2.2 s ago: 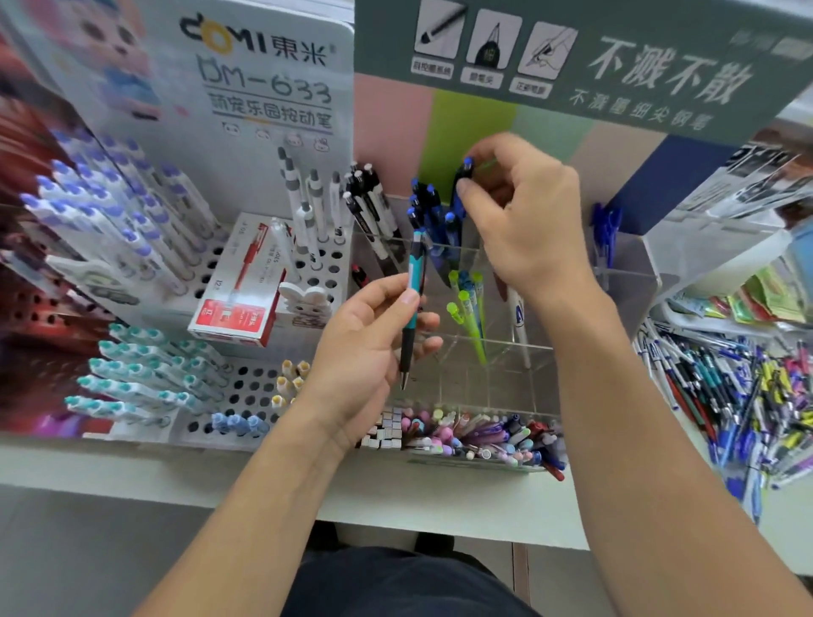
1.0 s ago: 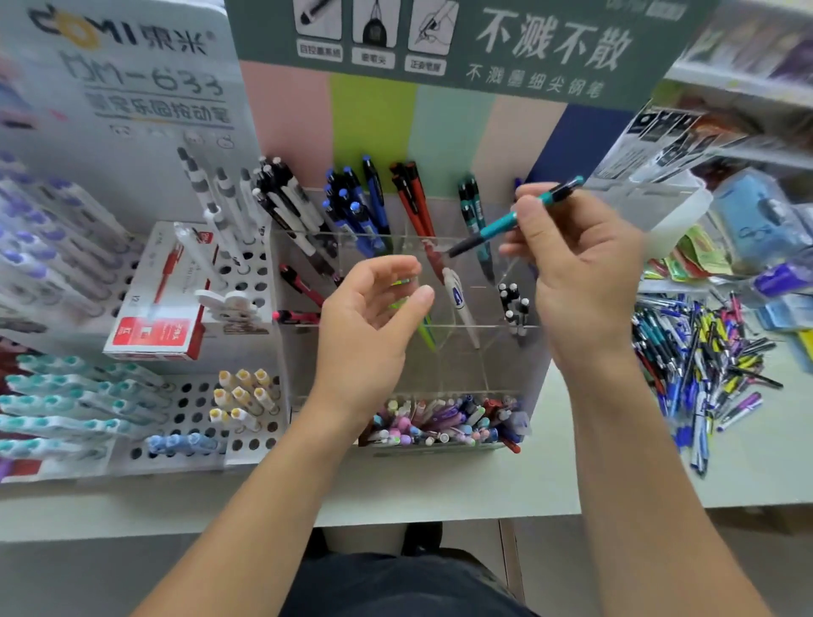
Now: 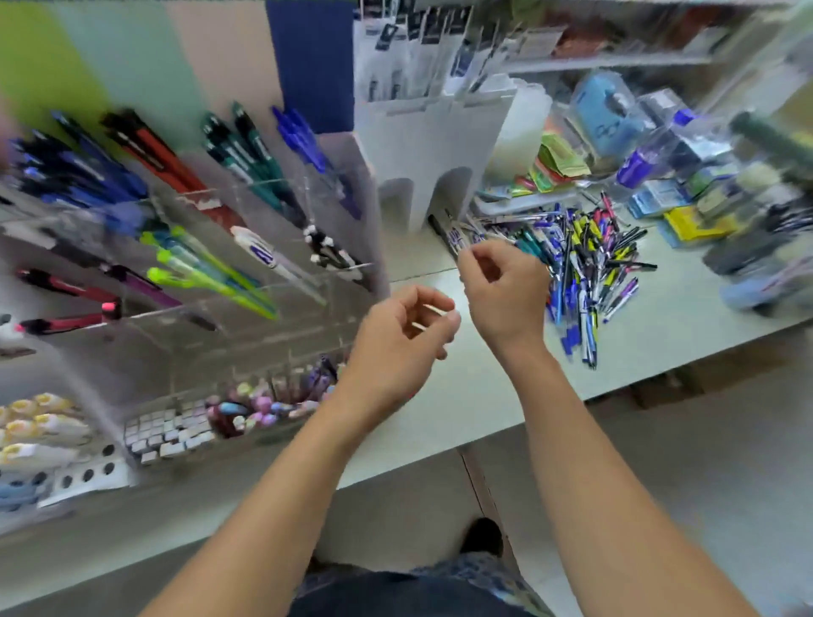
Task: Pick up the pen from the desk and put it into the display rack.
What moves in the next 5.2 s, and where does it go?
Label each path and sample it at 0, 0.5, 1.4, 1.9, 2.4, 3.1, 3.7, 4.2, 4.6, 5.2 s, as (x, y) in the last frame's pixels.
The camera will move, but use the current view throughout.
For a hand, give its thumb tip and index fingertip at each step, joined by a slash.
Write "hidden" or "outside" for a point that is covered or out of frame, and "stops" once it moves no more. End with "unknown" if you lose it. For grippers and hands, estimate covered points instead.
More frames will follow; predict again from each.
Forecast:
pile of assorted pens: (572, 261) (572, 261) (565, 274) (567, 271) (557, 284) (556, 292) (571, 288) (574, 286) (572, 279) (577, 273)
left hand: (451, 315)/(452, 310) (517, 265)/(483, 252) (474, 233)/(446, 236) (501, 252)/(469, 253) (470, 228)/(443, 232) (474, 255)/(454, 246) (467, 237)/(452, 247) (480, 322)/(486, 327) (509, 304)/(513, 311) (509, 308)/(492, 298)
right hand: (468, 251)/(460, 263) (571, 262)/(570, 248) (529, 231)/(530, 210) (533, 240)/(527, 213) (513, 229)/(517, 225) (531, 242)/(522, 237) (609, 271)/(611, 271) (637, 276)/(665, 263) (617, 261)/(637, 251) (583, 381)/(556, 341)

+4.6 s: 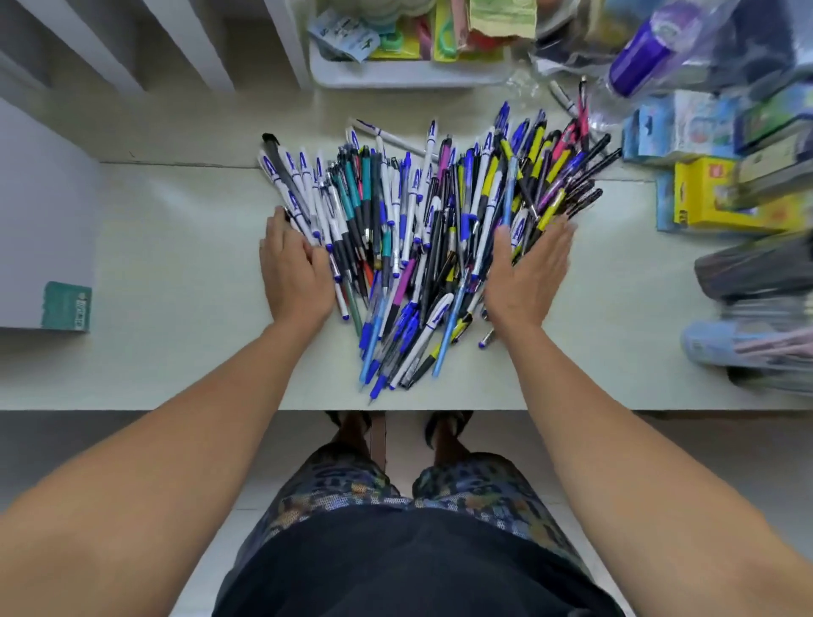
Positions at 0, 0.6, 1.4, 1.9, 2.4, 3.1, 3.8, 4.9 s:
pile of assorted pens: (432, 235) (436, 230) (451, 205) (465, 206) stops
red pen with black clip: hidden hidden hidden hidden (328, 245) (179, 285) (142, 330) outside
pink and black pen: hidden hidden hidden hidden hidden (239, 273) hidden outside
white pen with blue clip: hidden hidden hidden hidden (322, 253) (217, 300) (273, 299) outside
gray-green pen: (353, 303) hidden hidden hidden hidden (278, 275) hidden (5, 381)
left hand: (307, 247)/(309, 260) (304, 253)/(293, 230) (381, 249)/(317, 245) (372, 268)/(337, 287) (349, 285)/(344, 292) (253, 300)/(248, 303) (285, 307)/(288, 298) outside
right hand: (506, 227)/(568, 219) (357, 388)/(348, 322) (379, 241)/(381, 252) (387, 257)/(389, 275) (392, 266)/(396, 290) (207, 217)/(251, 231) (302, 223)/(304, 179) outside

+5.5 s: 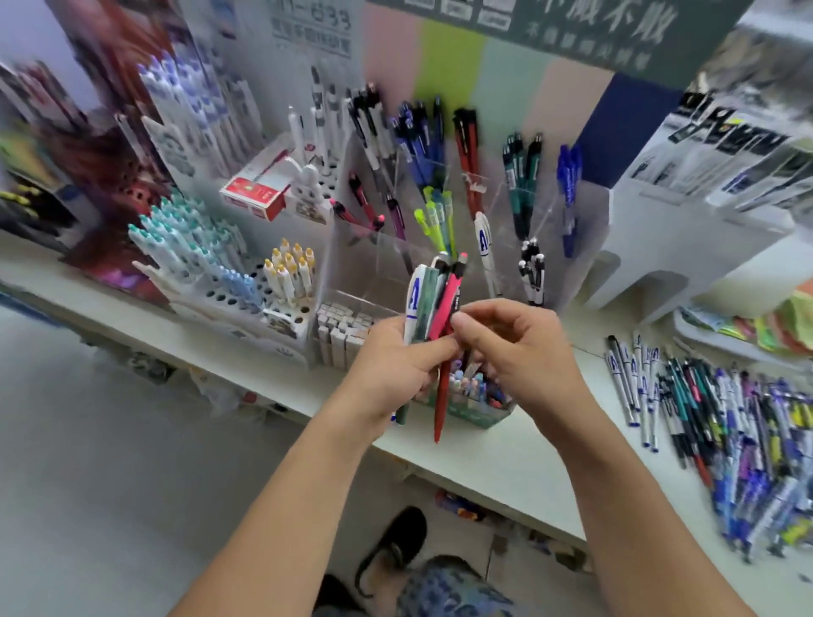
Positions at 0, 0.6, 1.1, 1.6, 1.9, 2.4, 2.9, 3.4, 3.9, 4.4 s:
red pen with black clip: (443, 382) (532, 80) (477, 153) stops
pink and black pen: (445, 309) (392, 227) (374, 219) (385, 185) (368, 224) (365, 218) (362, 213) stops
white pen with blue clip: (412, 318) (358, 233) (330, 217) (309, 220) (317, 210) (331, 217) (432, 203) (499, 251) (460, 271) (517, 242)
white pen with blue clip: hidden hidden hidden hidden (297, 201) (297, 194) (353, 196) (403, 246) (433, 239) (516, 214)
gray-green pen: (423, 324) (350, 244) (319, 235) (291, 226) (283, 232) (283, 225) (334, 222) (390, 255) (395, 257) (391, 262)
pair of white and black pens: hidden (373, 223) (341, 215) (318, 207) (310, 224) (318, 214) (377, 213) (422, 267) stops
left hand: (460, 336)/(448, 345) (391, 219)/(405, 229) (356, 226)/(351, 233) (323, 222)/(337, 216) (316, 222)/(331, 226) (320, 210)/(343, 221) (376, 214)/(382, 228) (410, 262)/(422, 270) (438, 246)/(452, 259) (430, 250)/(426, 263)
right hand: (456, 315)/(451, 316) (564, 48)/(576, 19) (401, 141)/(418, 160) (371, 180)/(379, 159) (376, 227)/(372, 210) (360, 186)/(350, 190) (460, 179)/(441, 179) (504, 194)/(495, 192) (478, 222)/(470, 228) (559, 207)/(546, 215)

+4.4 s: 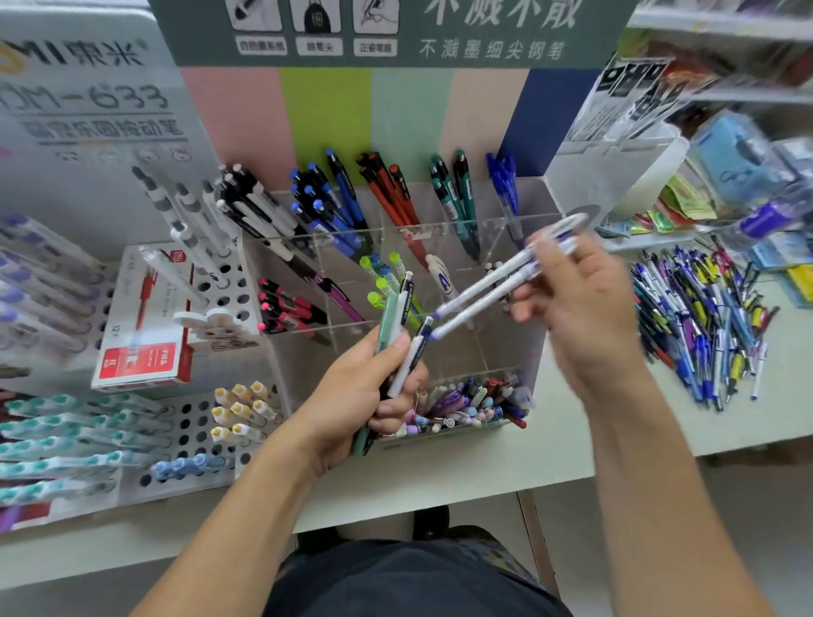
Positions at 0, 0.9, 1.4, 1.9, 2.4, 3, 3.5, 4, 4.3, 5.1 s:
white pen with blue clip: (502, 290) hidden hidden hidden hidden (454, 287) (454, 287) (454, 287) (454, 287) hidden
white pen with blue clip: (502, 274) hidden hidden hidden hidden (445, 291) (445, 291) (445, 291) (445, 291) hidden
gray-green pen: (376, 369) (304, 386) (304, 385) (288, 358) (263, 333) (396, 338) (404, 340) (379, 327) (272, 298) (241, 285)
pair of white and black pens: (405, 350) (346, 350) (356, 341) (368, 287) (271, 217) (263, 218) stops
bunch of white and black pens: (502, 282) (502, 282) (502, 282) (502, 282) (502, 282) (502, 282) (509, 288) (580, 219) (493, 185) (272, 143)
left hand: (412, 335)/(414, 352) (346, 354)/(372, 330) (333, 339)/(363, 354) (323, 316)/(343, 323) (252, 287)/(279, 298) (410, 318)/(420, 314) (421, 312)/(427, 314) (394, 293)/(401, 299) (297, 272)/(306, 241) (248, 250)/(253, 223)
right hand: (534, 242)/(528, 258) (408, 264)/(420, 250) (368, 291)/(363, 261) (380, 263)/(381, 249) (249, 187)/(249, 174) (472, 321)/(502, 277) (480, 307)/(510, 303) (605, 193)/(593, 210) (520, 149)/(494, 164) (250, 138)/(251, 105)

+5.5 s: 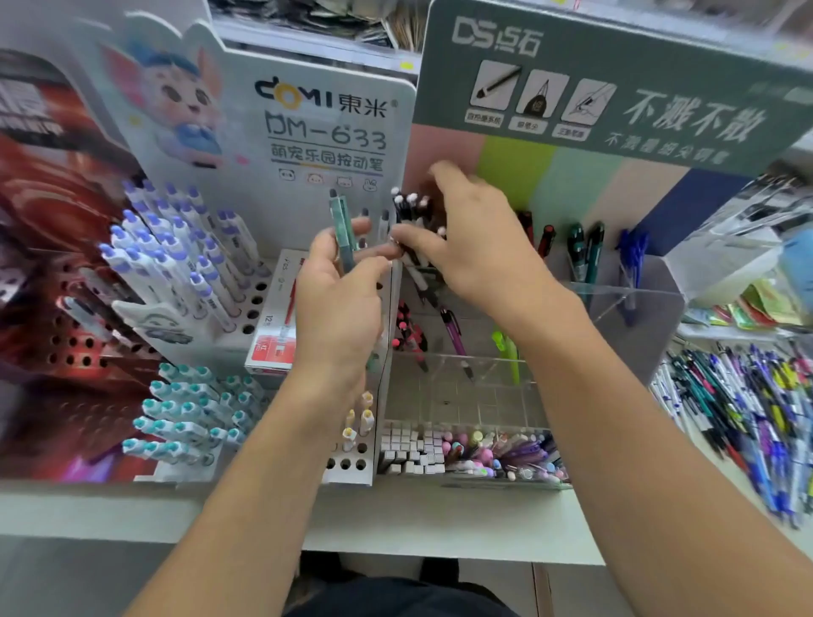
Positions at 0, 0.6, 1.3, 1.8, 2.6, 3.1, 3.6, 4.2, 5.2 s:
gray-green pen: (352, 270) (388, 229) (352, 240) (344, 224) (340, 238) (484, 316) (718, 296) (627, 326) (533, 327)
bunch of white and black pens: (417, 235) (429, 250) (423, 245) stops
left hand: (375, 260)/(372, 224) (406, 218)/(426, 205) (377, 251)/(395, 213) (373, 244)/(380, 187) (389, 235)/(379, 202) (493, 308)/(519, 331) (578, 346)/(569, 344) (526, 364)/(509, 344) (735, 416)/(727, 414)
right hand: (392, 228)/(425, 197) (438, 231)/(435, 191) (401, 249)/(428, 216) (421, 223)/(427, 207) (434, 254)/(435, 192) (510, 289)/(502, 291) (746, 283)/(747, 281) (625, 312)/(624, 296) (742, 369)/(729, 386)

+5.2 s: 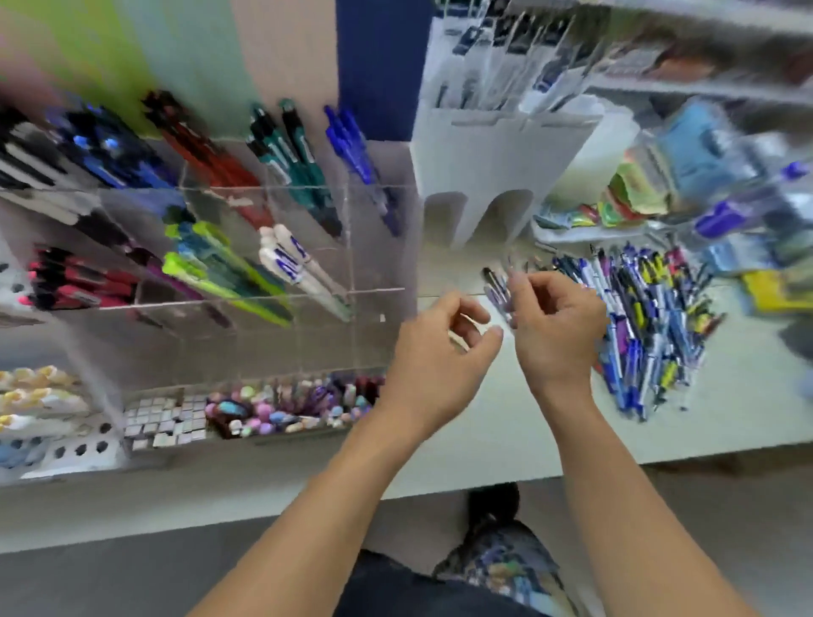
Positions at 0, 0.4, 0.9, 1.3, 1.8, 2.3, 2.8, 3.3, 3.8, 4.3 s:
bunch of white and teal pens: hidden (560, 320) (560, 320) (558, 320) (584, 355) (606, 355) (533, 372) (512, 397) (525, 417) (315, 369)
white pen with black grip: hidden hidden hidden hidden hidden (543, 347) (543, 347) (519, 350) (544, 413) (278, 362)
left hand: (496, 325)/(484, 325) (586, 344)/(531, 342) (597, 327)/(533, 335) (582, 333)/(573, 341) (595, 370)/(594, 371) (623, 371)/(622, 374) (542, 352)/(538, 363) (525, 377)/(530, 375) (545, 390)/(541, 385) (335, 347)/(348, 333)
right hand: (511, 270)/(500, 291) (646, 339)/(647, 354) (630, 337)/(632, 349) (628, 336)/(632, 349) (608, 329)/(609, 341) (586, 293)/(576, 293) (557, 325)/(540, 321) (514, 362)/(514, 362) (519, 365)/(499, 355) (337, 296)/(316, 301)

